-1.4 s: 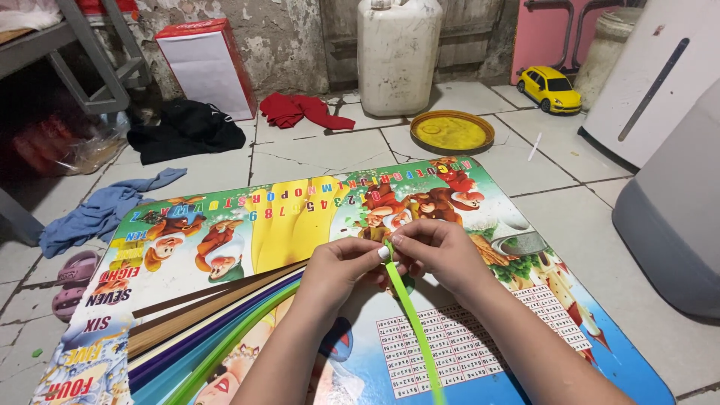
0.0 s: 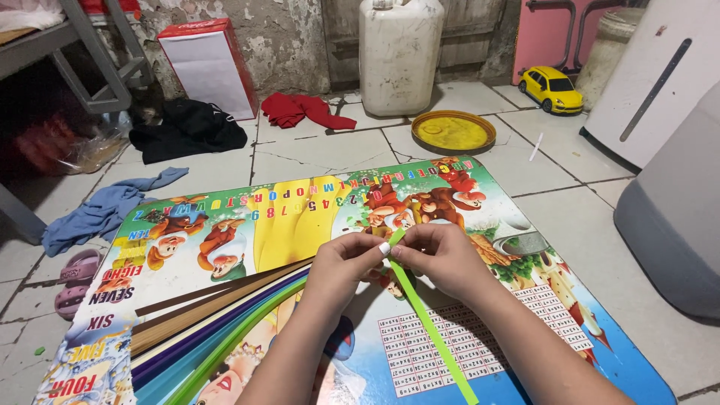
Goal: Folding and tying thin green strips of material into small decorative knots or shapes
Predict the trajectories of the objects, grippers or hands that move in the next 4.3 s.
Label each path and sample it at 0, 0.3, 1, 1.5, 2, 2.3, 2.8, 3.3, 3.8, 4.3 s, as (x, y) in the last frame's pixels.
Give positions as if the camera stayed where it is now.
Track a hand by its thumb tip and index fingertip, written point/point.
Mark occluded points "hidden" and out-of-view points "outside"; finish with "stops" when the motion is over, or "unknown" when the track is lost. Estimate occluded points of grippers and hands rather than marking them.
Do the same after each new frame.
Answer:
thin lime-green paper strip: (423, 315) (413, 319) (407, 318) (419, 316) (416, 318) (409, 315) (397, 318) (391, 323) (399, 330) (425, 317)
left hand: (386, 249)/(384, 243) (389, 253)/(387, 247) (388, 250)/(386, 243) (390, 253)/(387, 244) (387, 249)/(384, 241) (391, 246)/(386, 231) (389, 246)/(384, 236) (391, 257)/(389, 247) (388, 260)/(386, 258) (388, 246)/(386, 237)
right hand: (396, 253)/(396, 251) (393, 248)/(391, 239) (393, 253)/(390, 227) (393, 256)/(391, 226) (393, 254)/(390, 232) (390, 267)/(387, 240) (391, 259)/(392, 254) (399, 252)/(398, 245) (402, 256)/(399, 255) (402, 246)/(400, 224)

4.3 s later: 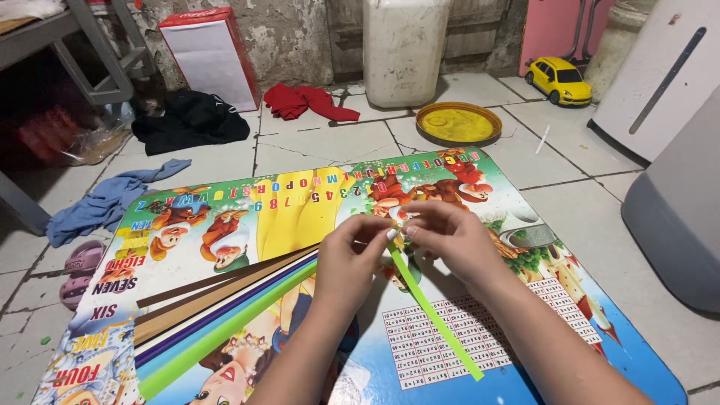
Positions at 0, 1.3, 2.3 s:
left hand: (391, 237)/(390, 228) (389, 243)/(388, 235) (384, 246)/(387, 243)
right hand: (406, 237)/(403, 215) (401, 243)/(396, 237) (401, 251)/(395, 247)

